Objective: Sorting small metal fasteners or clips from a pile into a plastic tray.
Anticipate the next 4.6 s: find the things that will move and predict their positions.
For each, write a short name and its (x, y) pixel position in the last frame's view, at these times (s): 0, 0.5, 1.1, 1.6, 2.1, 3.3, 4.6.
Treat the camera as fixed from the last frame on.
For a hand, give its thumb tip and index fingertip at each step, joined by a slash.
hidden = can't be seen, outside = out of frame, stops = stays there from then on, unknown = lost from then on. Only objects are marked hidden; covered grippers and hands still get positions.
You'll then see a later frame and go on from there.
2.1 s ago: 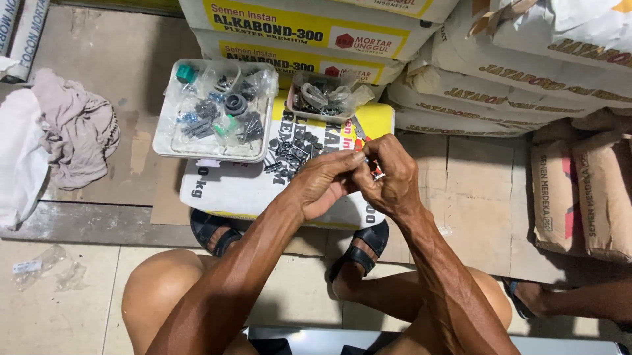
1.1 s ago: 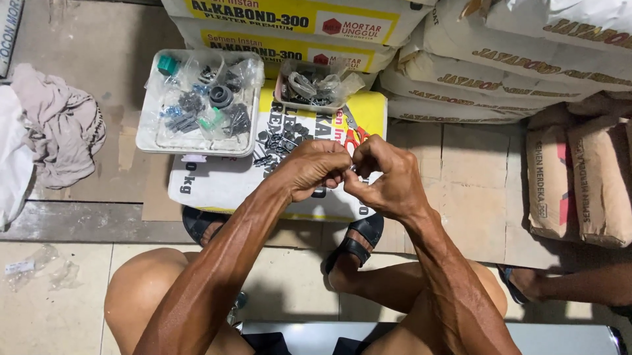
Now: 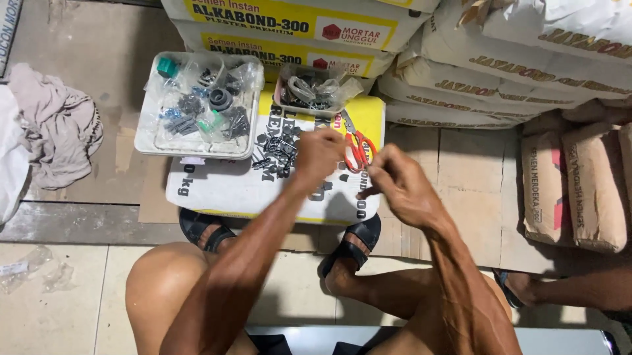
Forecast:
silver roofing nail: (367, 166) (384, 140) (385, 145) (343, 154) (339, 154) (340, 147) (349, 143)
left hand: (349, 144)/(347, 143) (322, 166)/(322, 168) (341, 175)/(338, 177) (333, 153)/(333, 148) (335, 151)/(331, 148) (331, 142)/(333, 142) (346, 142)/(348, 141)
right hand: (366, 171)/(367, 175) (386, 149)/(389, 153) (387, 148)/(391, 154) (355, 165)/(348, 159) (346, 164)/(343, 162) (344, 153)/(336, 133) (349, 145)/(351, 138)

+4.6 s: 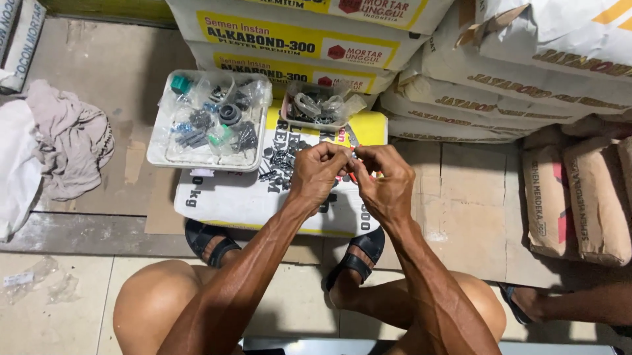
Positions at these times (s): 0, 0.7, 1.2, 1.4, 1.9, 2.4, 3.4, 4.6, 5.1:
silver roofing nail: (354, 156) (352, 167) (350, 174) (350, 179) hidden hidden hidden hidden hidden
silver roofing nail: hidden hidden hidden hidden (340, 190) (343, 185) (334, 175) (342, 167) (341, 163)
left hand: (351, 155)/(353, 154) (339, 170)/(345, 172) (345, 176)/(348, 172) (348, 178)/(350, 178) (328, 179)/(331, 180) (299, 172)/(303, 177) (324, 166)/(322, 163) (336, 167)/(338, 161) (335, 160)/(337, 156)
right hand: (354, 158)/(356, 151) (348, 180)/(353, 176) (352, 183)/(354, 175) (353, 185)/(354, 179) (344, 202)/(345, 196) (353, 181)/(347, 179) (338, 183)/(337, 167) (348, 169)/(346, 150) (348, 175)/(345, 156)

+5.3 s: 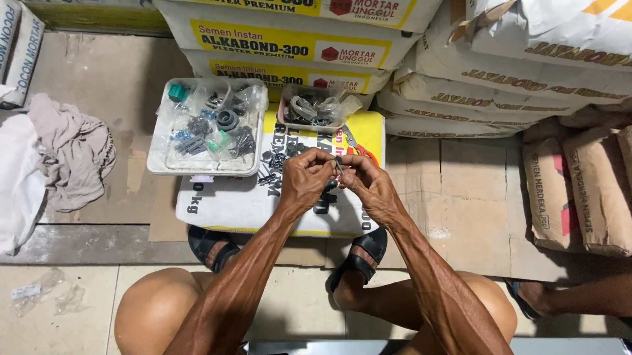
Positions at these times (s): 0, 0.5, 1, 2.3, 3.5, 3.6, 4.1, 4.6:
left hand: (331, 163)/(334, 159) (346, 170)/(347, 162) (311, 157)/(313, 156) (274, 190)/(271, 188) (326, 188)/(324, 183) (322, 189)/(326, 186) (321, 188)/(323, 187) (319, 192)/(319, 189)
right hand: (343, 176)/(339, 160) (344, 163)/(348, 166) (334, 156)/(334, 150) (283, 193)/(275, 185) (326, 191)/(327, 190) (328, 190)/(327, 190) (328, 195)/(331, 194) (325, 197)/(329, 197)

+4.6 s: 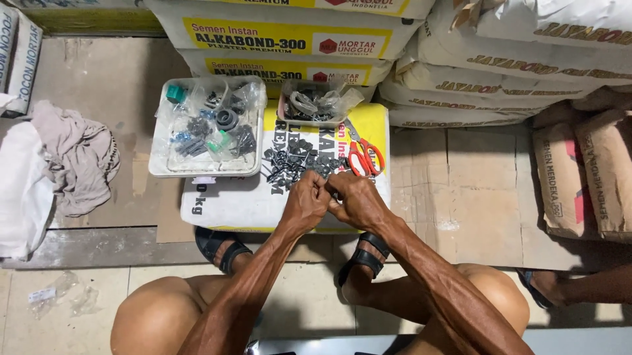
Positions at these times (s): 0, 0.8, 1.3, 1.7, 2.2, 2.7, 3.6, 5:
roofing nail with dark head: hidden (325, 188) (350, 163) (354, 163) (349, 163) (329, 168) (333, 162) (348, 169)
left hand: (323, 190)/(323, 187) (313, 182)/(315, 179) (296, 176)/(300, 167) (317, 195)/(320, 191) (318, 195)/(316, 198) (325, 159)/(321, 156) (329, 155)/(323, 152) (350, 172)/(349, 162)
right hand: (329, 195)/(333, 195) (330, 194)/(327, 190) (355, 170)/(357, 166) (359, 169)/(359, 166) (352, 170)/(353, 168) (345, 172)/(333, 167) (346, 169)/(335, 172) (351, 163)/(351, 158)

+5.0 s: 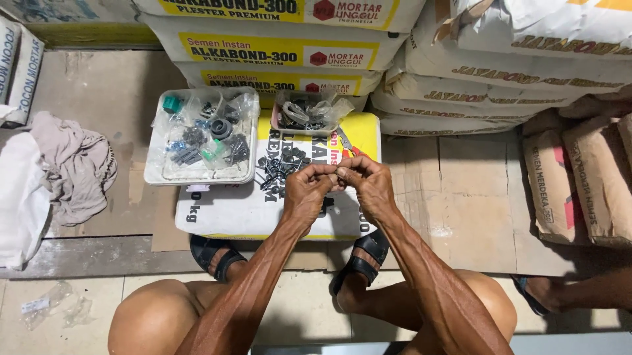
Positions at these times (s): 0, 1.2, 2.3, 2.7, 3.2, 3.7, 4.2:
left hand: (339, 177)/(338, 168) (264, 192)/(263, 189) (290, 186)/(287, 184) (279, 183)/(277, 184) (294, 177)/(287, 182) (294, 181)/(289, 178) (295, 180)/(292, 178)
right hand: (340, 169)/(340, 164) (274, 179)/(279, 179) (298, 182)/(294, 178) (292, 181)/(287, 174) (293, 187)/(289, 180) (292, 187)/(294, 183) (295, 183)/(298, 179)

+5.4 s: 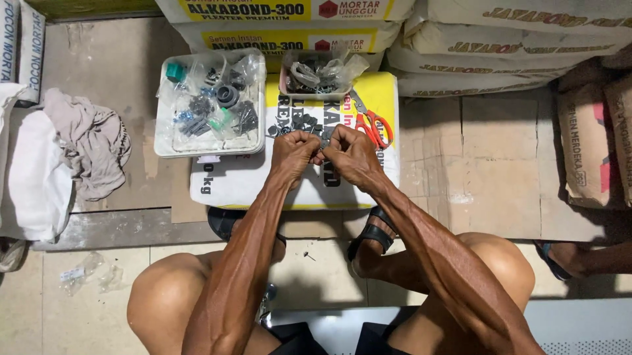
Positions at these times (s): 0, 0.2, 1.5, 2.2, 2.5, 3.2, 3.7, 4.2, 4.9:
roofing nail with dark head: (322, 148) (355, 131) (351, 137) (338, 142) (340, 142) (333, 134) (322, 135) (326, 139) (328, 146)
left hand: (321, 144)/(321, 142) (303, 146)/(306, 144) (325, 142)/(320, 135) (331, 138)/(332, 134) (333, 147)/(339, 144) (326, 129)/(331, 127) (319, 132)/(317, 129) (292, 147)/(293, 144) (289, 166)/(286, 169)
right hand: (324, 152)/(332, 154) (366, 131)/(371, 136) (363, 144)/(352, 140) (350, 145)/(344, 143) (346, 148)/(339, 148) (331, 141)/(330, 122) (323, 145)/(321, 131) (333, 141)/(329, 136) (332, 147)/(330, 144)

